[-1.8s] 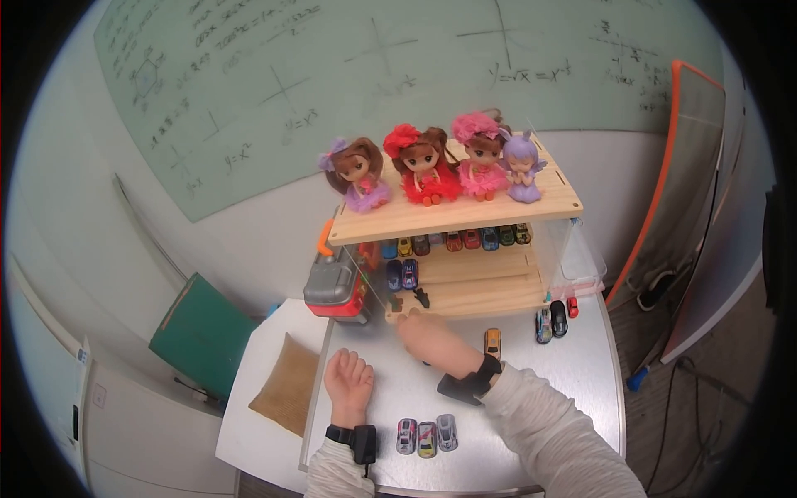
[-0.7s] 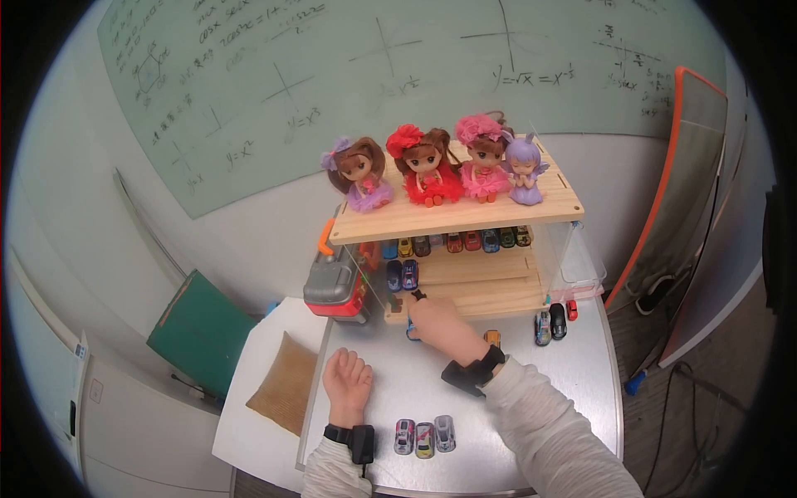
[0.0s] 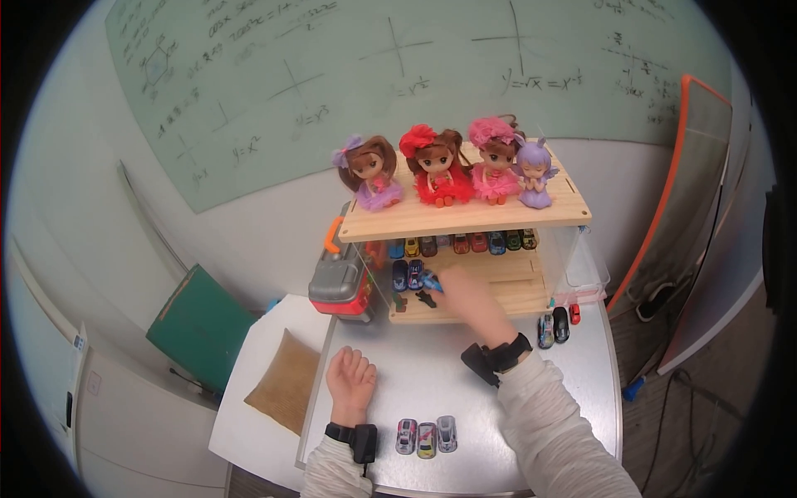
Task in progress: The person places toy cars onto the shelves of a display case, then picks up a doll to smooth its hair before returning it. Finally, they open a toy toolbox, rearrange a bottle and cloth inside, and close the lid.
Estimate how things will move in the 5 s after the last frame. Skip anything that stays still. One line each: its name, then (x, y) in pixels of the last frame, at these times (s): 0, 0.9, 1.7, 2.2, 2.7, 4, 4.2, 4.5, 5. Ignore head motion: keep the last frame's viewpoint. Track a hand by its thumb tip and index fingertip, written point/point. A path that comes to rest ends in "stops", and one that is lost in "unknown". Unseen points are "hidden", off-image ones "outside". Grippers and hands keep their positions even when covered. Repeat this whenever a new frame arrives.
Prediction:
white and pink toy car: (406, 436) (406, 436) (441, 340) (460, 277) (455, 268) (448, 272) stops
right hand: (435, 290)/(444, 284) (433, 285)/(440, 284) (412, 435)/(406, 422) (467, 282)/(465, 278) (461, 273)/(468, 269) (449, 285)/(454, 278) (437, 323)/(435, 309) (418, 452)/(413, 443) (437, 338)/(438, 318)

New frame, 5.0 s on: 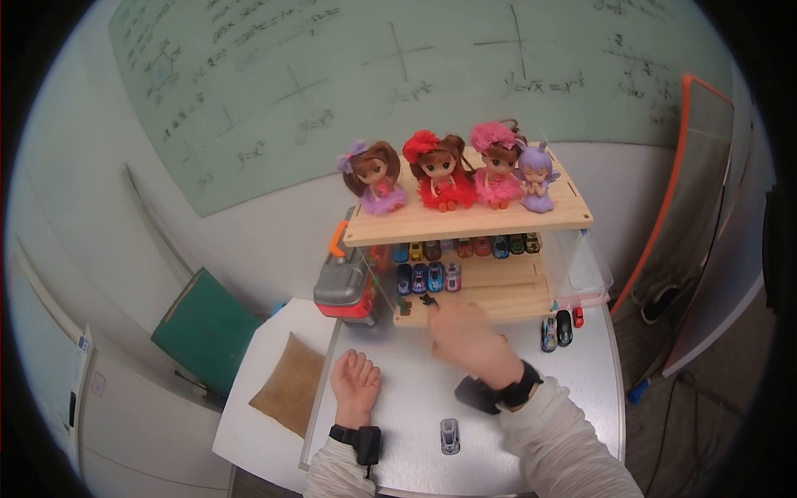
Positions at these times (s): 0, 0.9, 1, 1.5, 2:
right hand: (441, 341)/(441, 321) (474, 283)/(468, 270) (473, 283)/(466, 268) (472, 288)/(465, 264) (465, 288)/(467, 277)

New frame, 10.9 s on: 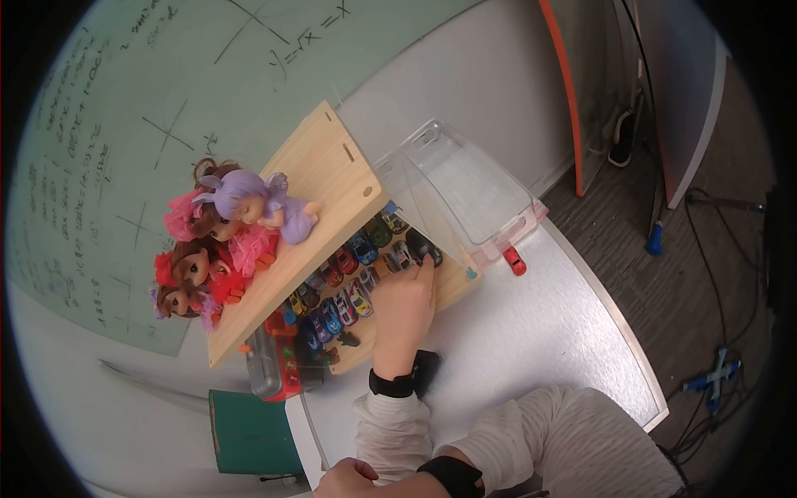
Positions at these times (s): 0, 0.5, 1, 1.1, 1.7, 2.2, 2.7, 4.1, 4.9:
doll in purple dress with bow: (181, 304) (181, 304) (181, 304) (181, 304) (181, 304) (182, 319) (209, 275) (193, 291) (193, 291)
left hand: (433, 272)/(428, 264) (401, 303)/(383, 325) (348, 407)/(364, 415) (331, 406)/(345, 418) stops

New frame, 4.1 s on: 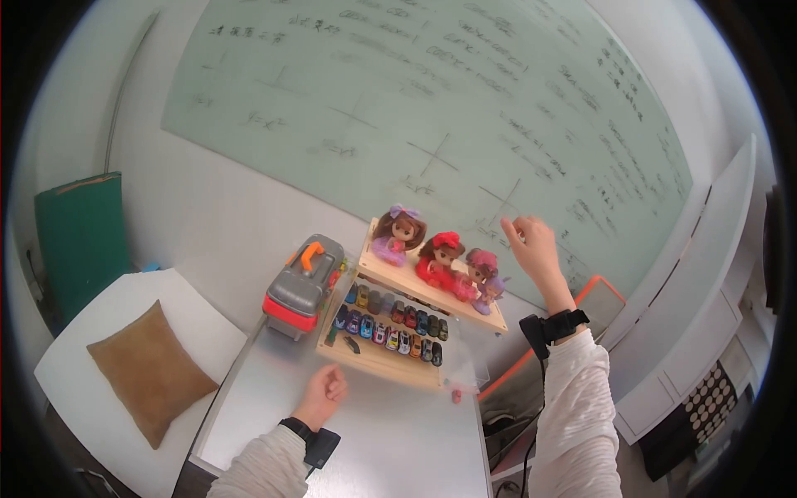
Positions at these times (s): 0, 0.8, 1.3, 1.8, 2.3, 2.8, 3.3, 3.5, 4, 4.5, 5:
doll in red dress: (440, 260) (440, 260) (450, 248) (391, 397) (385, 388) (393, 399) (382, 401) (383, 401) (386, 397) (389, 396) (387, 404)
left hand: (334, 364)/(333, 377) (332, 364)/(332, 378) (333, 364)/(333, 378) (359, 376)/(374, 388) (375, 396)/(377, 377) (386, 409)/(386, 384) (381, 403)/(382, 383) (378, 401)/(383, 385) (377, 397)/(383, 385) (373, 399)/(383, 394) (381, 411)/(386, 410)
right hand: (506, 224)/(514, 236) (437, 261)/(457, 245) (455, 251)/(476, 237) (410, 417)/(417, 391) (418, 393)/(423, 373) (405, 405)/(407, 401) (395, 412)/(395, 405) (398, 410)/(396, 405) (404, 406)/(400, 402) (409, 402)/(400, 400) (392, 415)/(396, 408)

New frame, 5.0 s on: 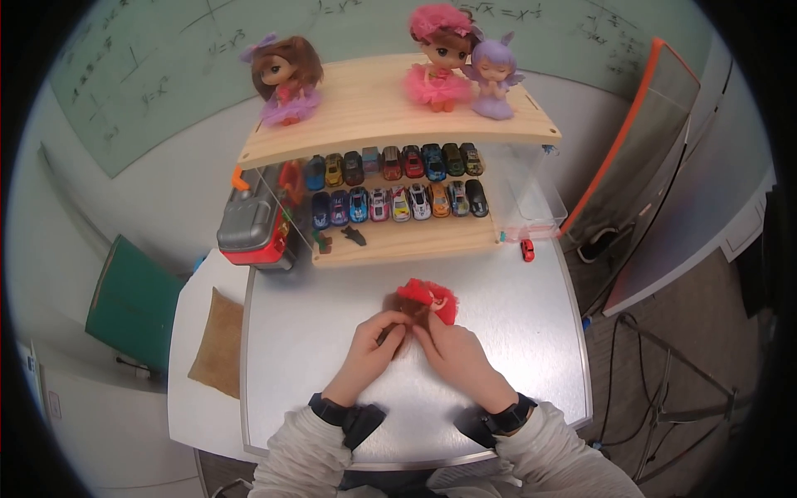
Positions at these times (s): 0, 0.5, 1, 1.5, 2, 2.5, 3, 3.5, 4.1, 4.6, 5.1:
left hand: (402, 330)/(410, 325) (397, 324)/(398, 307) (387, 318)/(391, 291) (389, 313)/(385, 320) (388, 312)/(385, 308) (393, 325)/(405, 322) (398, 328)/(412, 315) (400, 326)/(413, 314) (404, 326)/(414, 315) (389, 319)/(401, 308) (393, 321)/(401, 306)
right hand: (420, 331)/(429, 311) (423, 325)/(422, 313) (419, 332)/(410, 319) (433, 306)/(414, 341) (431, 313)/(405, 328) (440, 307)/(416, 328) (435, 314)/(413, 315) (432, 320)/(414, 318) (434, 316)/(428, 321) (406, 340)/(410, 324) (417, 330)/(405, 329)

